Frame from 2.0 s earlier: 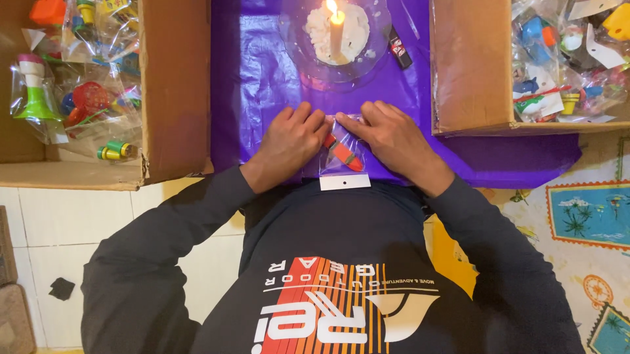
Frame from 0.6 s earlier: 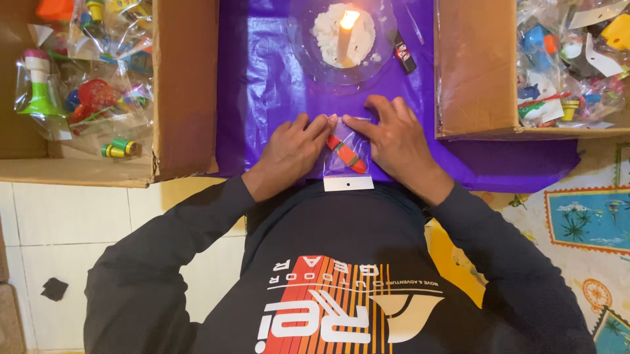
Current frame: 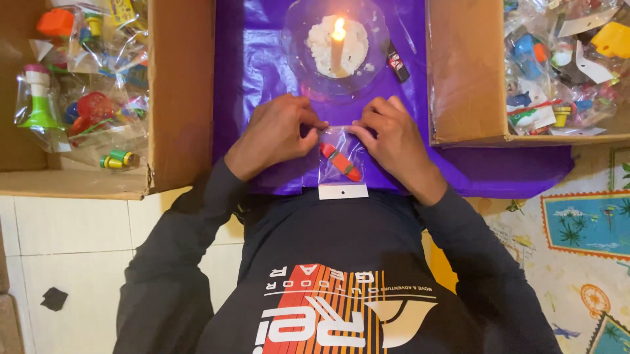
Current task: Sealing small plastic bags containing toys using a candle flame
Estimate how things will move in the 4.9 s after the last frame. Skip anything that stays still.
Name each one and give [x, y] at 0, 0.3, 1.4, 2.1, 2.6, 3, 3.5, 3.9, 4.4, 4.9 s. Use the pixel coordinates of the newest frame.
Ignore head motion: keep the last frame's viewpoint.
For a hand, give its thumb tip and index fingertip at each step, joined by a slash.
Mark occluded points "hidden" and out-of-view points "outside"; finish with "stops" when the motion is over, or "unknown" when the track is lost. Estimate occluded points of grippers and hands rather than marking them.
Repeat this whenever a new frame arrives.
clear bag with red toy skateboard: [342, 162] [341, 161] [340, 164] [341, 163] [340, 163] [341, 163] [339, 165] [330, 163] [333, 140] [334, 124]
left hand: [316, 134]/[317, 131] [327, 130]/[324, 126] [322, 142]/[324, 141] [317, 149]/[324, 141] [310, 152]/[323, 139] [310, 152]/[324, 141] [312, 152]/[323, 143] [333, 139]/[322, 125] [332, 120]/[329, 119] [312, 92]/[313, 88]
right hand: [351, 128]/[356, 128] [349, 127]/[349, 121] [359, 144]/[342, 133] [381, 139]/[355, 135] [383, 139]/[358, 136] [375, 145]/[360, 137] [347, 132]/[348, 128] [348, 132]/[349, 128] [351, 119]/[354, 117] [360, 99]/[358, 100]

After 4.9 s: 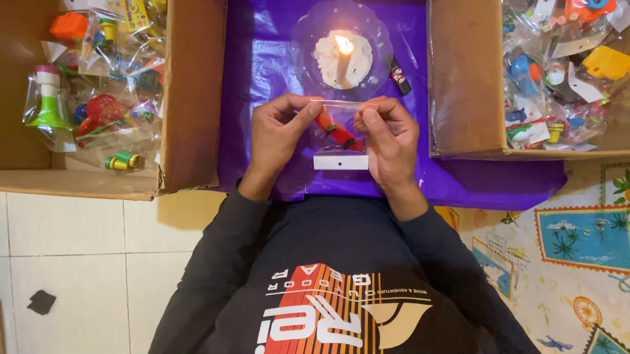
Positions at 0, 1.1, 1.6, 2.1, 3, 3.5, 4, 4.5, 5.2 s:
clear bag with red toy skateboard: [340, 133] [314, 99] [313, 91] [317, 89] [329, 85] [340, 84] [350, 84] [357, 83] [359, 85]
left hand: [321, 102]/[321, 98] [288, 64]/[287, 73] [285, 58]/[284, 68] [291, 54]/[289, 66] [305, 50]/[302, 61] [317, 48]/[313, 61] [329, 49]/[322, 62] [341, 44]/[333, 55] [352, 44]/[342, 49]
right hand: [366, 110]/[363, 111] [341, 63]/[358, 79] [339, 58]/[365, 76] [345, 57]/[371, 74] [360, 52]/[387, 75] [372, 50]/[397, 75] [385, 53]/[406, 76] [395, 56]/[415, 79] [401, 64]/[416, 85]

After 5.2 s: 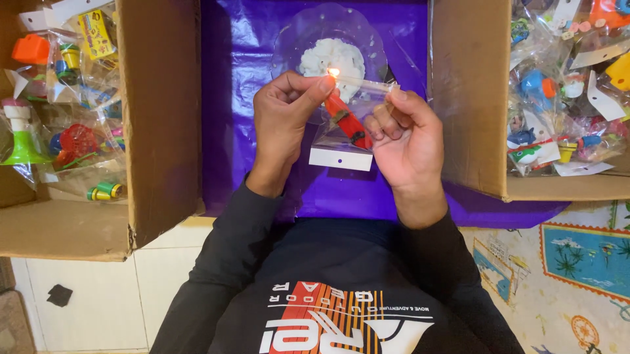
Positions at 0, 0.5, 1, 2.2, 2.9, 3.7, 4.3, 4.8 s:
clear bag with red toy skateboard: [345, 120] [334, 117] [319, 116] [290, 118] [310, 152] [327, 157] [323, 161] [322, 162]
left hand: [336, 78]/[325, 80] [317, 75]/[309, 78] [297, 74]/[294, 80] [263, 87]/[257, 91] [301, 146]/[295, 132] [292, 148]/[289, 111] [324, 156]/[315, 146] [322, 157]/[316, 146]
right hand: [393, 95]/[410, 119] [380, 89]/[393, 107] [363, 85]/[378, 104] [326, 87]/[352, 108] [331, 161]/[345, 139] [357, 151]/[353, 141] [344, 162]/[353, 117] [335, 164]/[354, 100]

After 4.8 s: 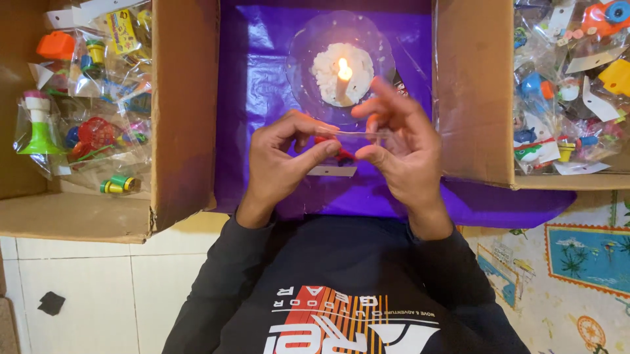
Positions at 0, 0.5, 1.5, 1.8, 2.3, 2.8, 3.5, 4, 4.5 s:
clear bag with red toy skateboard: [340, 149] [337, 155] [335, 154] [328, 160] [328, 162] [328, 169] [340, 164] [332, 171] [301, 187]
left hand: [339, 145]/[334, 133] [340, 148]/[337, 135] [334, 143]/[330, 118] [327, 135]/[325, 131] [335, 147]/[326, 144] [336, 143]/[333, 141] [352, 159]/[351, 140] [336, 145]/[342, 139] [288, 193]/[289, 159]
right hand: [353, 148]/[372, 89] [355, 140]/[361, 123] [364, 135]/[366, 136] [349, 152]/[351, 135] [336, 156]/[339, 151] [338, 151]/[339, 150] [361, 138]/[360, 150] [351, 147]/[349, 159] [297, 195]/[292, 180]

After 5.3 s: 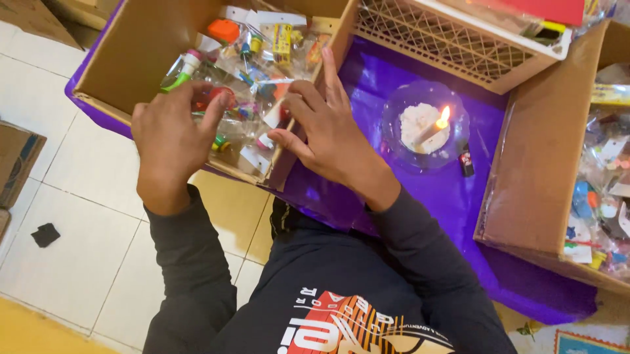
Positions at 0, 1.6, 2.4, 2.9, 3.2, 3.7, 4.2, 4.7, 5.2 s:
bagged blue toy camera: [585, 200] [585, 200] [585, 200] [585, 200] [548, 210] [576, 196] [609, 178] outside hidden
left hand: [227, 94]/[213, 94] [564, 298]/outside [562, 267]/[580, 257] [559, 268]/[573, 255] [563, 265]/[578, 258] [562, 264]/[577, 253] [562, 264]/[574, 254] [564, 266]/[575, 257] [562, 264]/[570, 254]
right hand: [271, 135]/[280, 105] [610, 136]/outside [605, 160]/outside [592, 162]/[622, 141] [547, 195]/[579, 185] unknown

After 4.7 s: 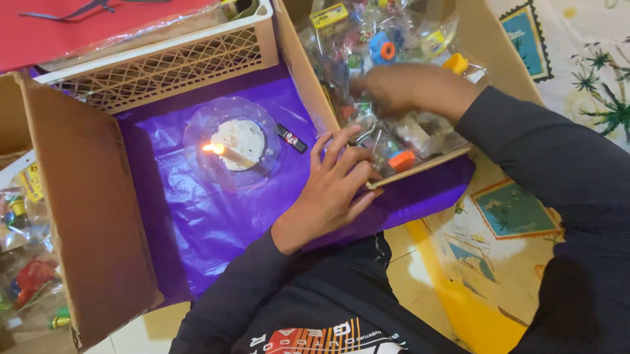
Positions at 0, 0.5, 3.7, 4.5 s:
bagged blue toy camera: [382, 48] hidden [400, 46] hidden
right hand: [389, 108]/[355, 96] [375, 45]/[380, 7] [417, 41]/outside [345, 63]/[351, 37]

